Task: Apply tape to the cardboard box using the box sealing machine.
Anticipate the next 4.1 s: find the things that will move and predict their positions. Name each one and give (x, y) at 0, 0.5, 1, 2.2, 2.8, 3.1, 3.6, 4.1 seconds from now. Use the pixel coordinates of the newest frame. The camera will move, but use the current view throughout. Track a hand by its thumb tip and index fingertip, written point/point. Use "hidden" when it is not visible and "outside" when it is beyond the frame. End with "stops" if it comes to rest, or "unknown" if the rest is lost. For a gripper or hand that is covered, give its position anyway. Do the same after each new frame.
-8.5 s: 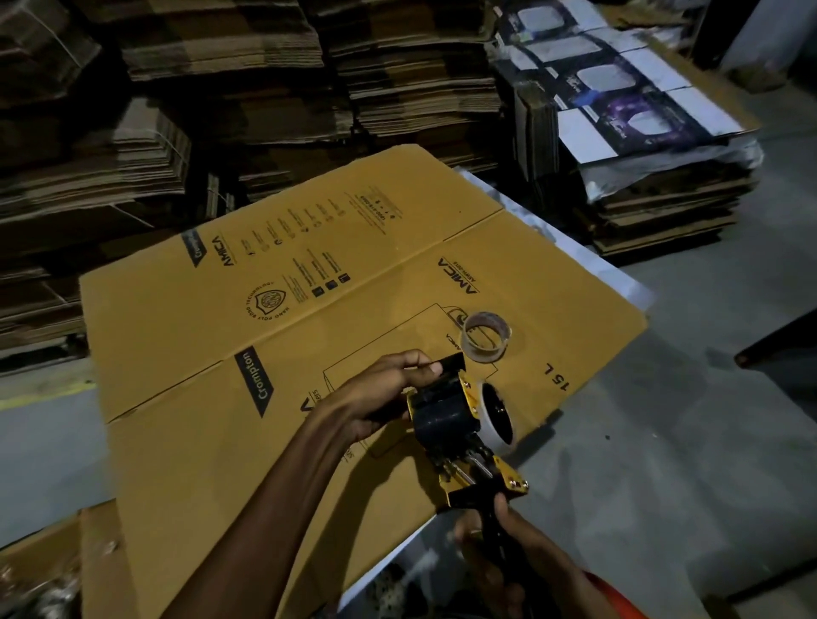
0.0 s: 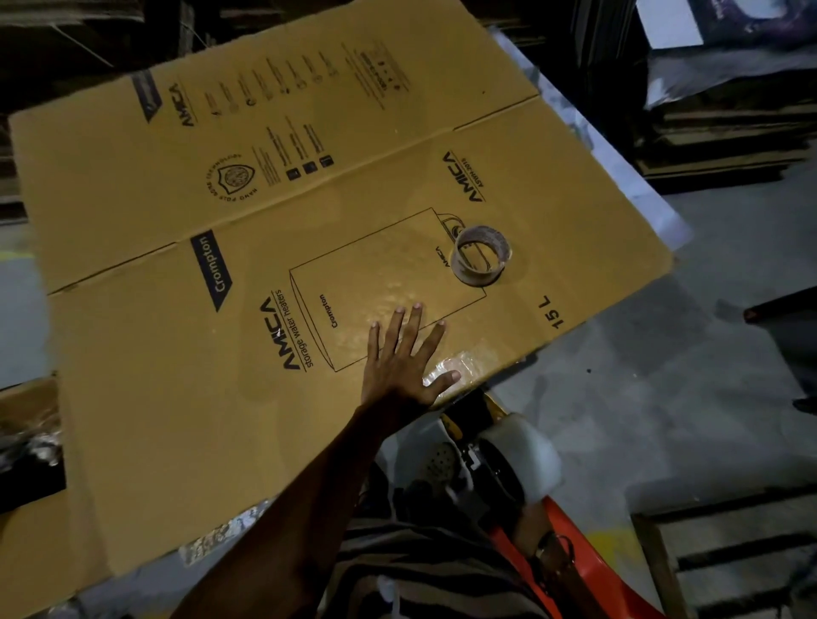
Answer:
black and yellow tape dispenser with tape roll: hidden hidden hidden hidden (368, 322) (367, 299) (384, 221) (370, 205)

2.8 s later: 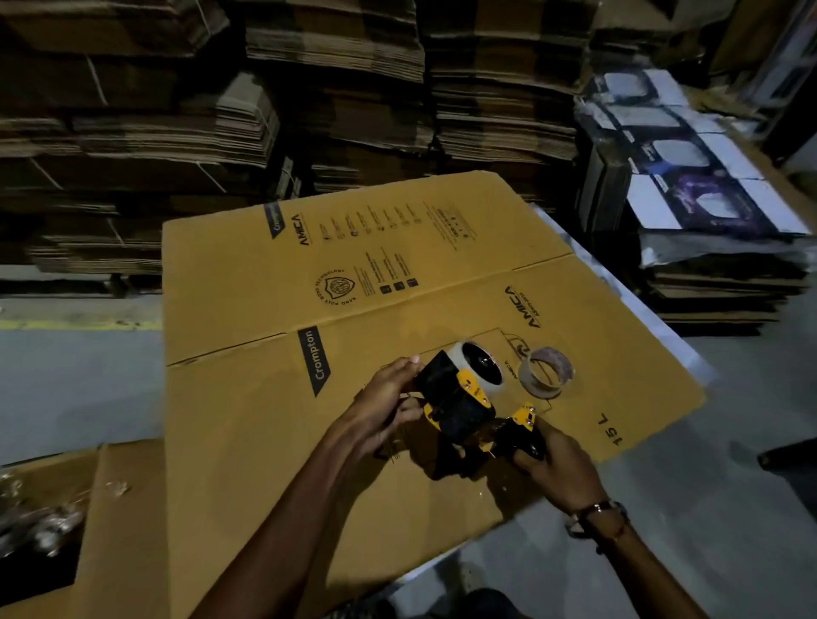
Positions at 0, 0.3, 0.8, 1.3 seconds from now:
black and yellow tape dispenser with tape roll: (475, 417) (469, 398) (471, 335) (456, 320)
left hand: (418, 359)/(431, 369) (434, 330)/(430, 363) (450, 310)/(439, 328) (435, 307)/(424, 314)
right hand: (511, 453)/(508, 425) (508, 414)/(505, 391) (510, 334)/(499, 315) (492, 312)/(481, 297)

